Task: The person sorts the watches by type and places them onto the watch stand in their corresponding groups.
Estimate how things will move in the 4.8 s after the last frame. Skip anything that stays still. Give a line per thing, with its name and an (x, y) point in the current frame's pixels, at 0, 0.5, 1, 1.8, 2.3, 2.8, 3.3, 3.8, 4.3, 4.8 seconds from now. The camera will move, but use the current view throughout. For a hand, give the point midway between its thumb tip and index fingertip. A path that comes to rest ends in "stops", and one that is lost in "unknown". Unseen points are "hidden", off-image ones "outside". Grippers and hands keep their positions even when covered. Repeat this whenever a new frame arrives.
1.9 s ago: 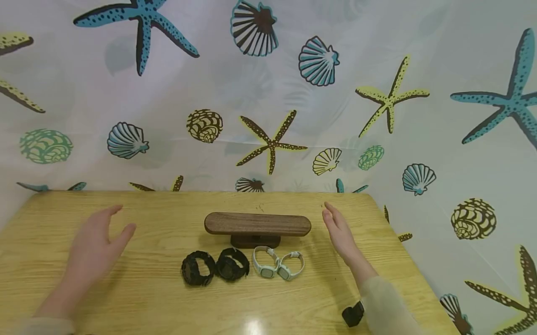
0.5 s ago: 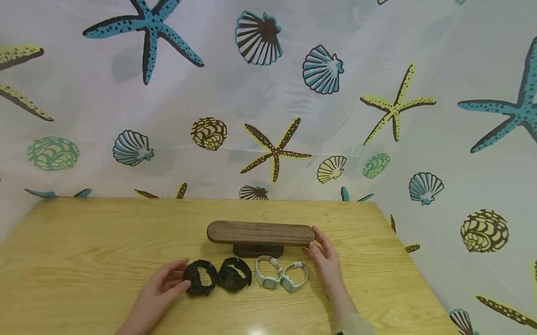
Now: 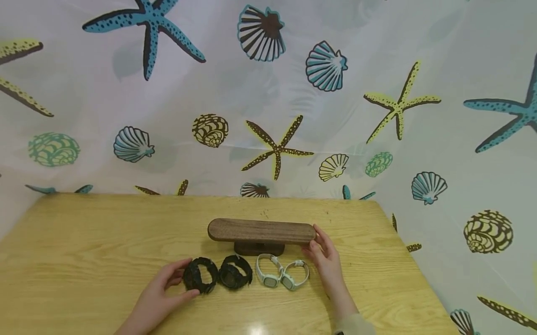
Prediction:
black round digital watch: (201, 275) (200, 275) (197, 276) (190, 246) (200, 230) (211, 230) (224, 229) (243, 229) (247, 230) (247, 229)
left hand: (191, 261) (191, 262) (189, 261) (186, 236) (197, 222) (206, 222) (219, 221) (235, 222) (238, 220) (229, 223)

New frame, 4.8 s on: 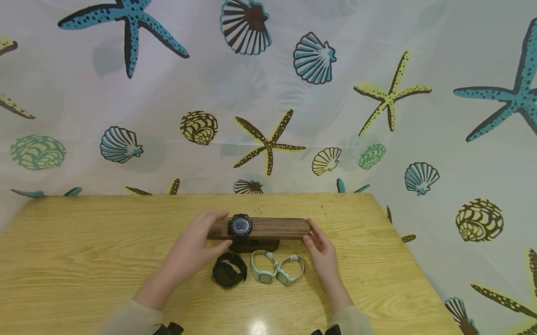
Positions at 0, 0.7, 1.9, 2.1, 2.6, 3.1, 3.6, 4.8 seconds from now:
black round digital watch: (229, 270) (229, 270) (230, 269) (231, 269) (229, 268) (220, 267) (215, 263) (197, 232)
left hand: (221, 221) (219, 247) (220, 257) (219, 258) (217, 257) (213, 254) (209, 250) (194, 224)

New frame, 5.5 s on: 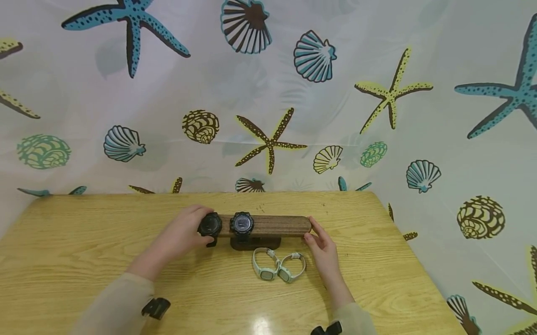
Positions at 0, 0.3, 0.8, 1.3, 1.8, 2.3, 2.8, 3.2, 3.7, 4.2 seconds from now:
black round digital watch: (211, 227) (215, 225) (220, 225) stops
left hand: (206, 219) (210, 217) (214, 218) (217, 217) (206, 211) (192, 214) (196, 219) stops

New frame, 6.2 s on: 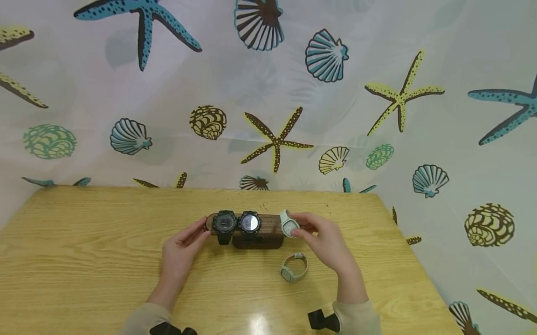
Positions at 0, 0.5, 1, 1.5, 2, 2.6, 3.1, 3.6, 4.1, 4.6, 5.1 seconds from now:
pale mint square watch: (289, 225) (315, 216) (313, 222) (312, 223) (312, 224) (304, 225) (296, 223) (288, 225) (280, 225) (278, 225) (274, 226)
right hand: (274, 219) (297, 209) (296, 213) (294, 217) (295, 221) (289, 222) (281, 219) (274, 220) (266, 219) (263, 219) (261, 220)

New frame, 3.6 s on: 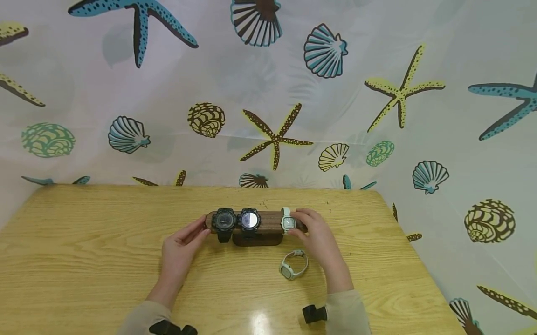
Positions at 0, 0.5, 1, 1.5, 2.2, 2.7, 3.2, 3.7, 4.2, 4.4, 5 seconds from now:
pale mint square watch: (288, 222) (280, 223) (277, 223) stops
pale mint square watch: (291, 267) (291, 267) (291, 267) (291, 267) (291, 267) (291, 267) (286, 268) (297, 255) (312, 252) (316, 249) (328, 227)
right hand: (273, 218) (266, 216) (263, 217) (260, 218) (267, 222) (269, 252) (267, 264) (279, 251) (290, 247) (298, 242) (306, 223)

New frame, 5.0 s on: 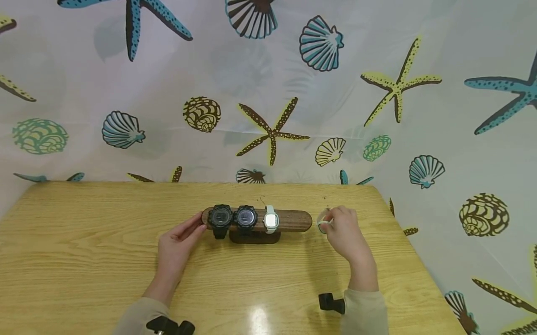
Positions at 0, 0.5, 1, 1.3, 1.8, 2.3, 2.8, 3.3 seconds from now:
pale mint square watch: (324, 222) (321, 215) (307, 213) (305, 214) (304, 217) (304, 218) (302, 218) (299, 220)
right hand: (303, 219) (304, 206) (293, 203) (291, 206) (289, 209) (288, 212) (286, 212) (281, 214)

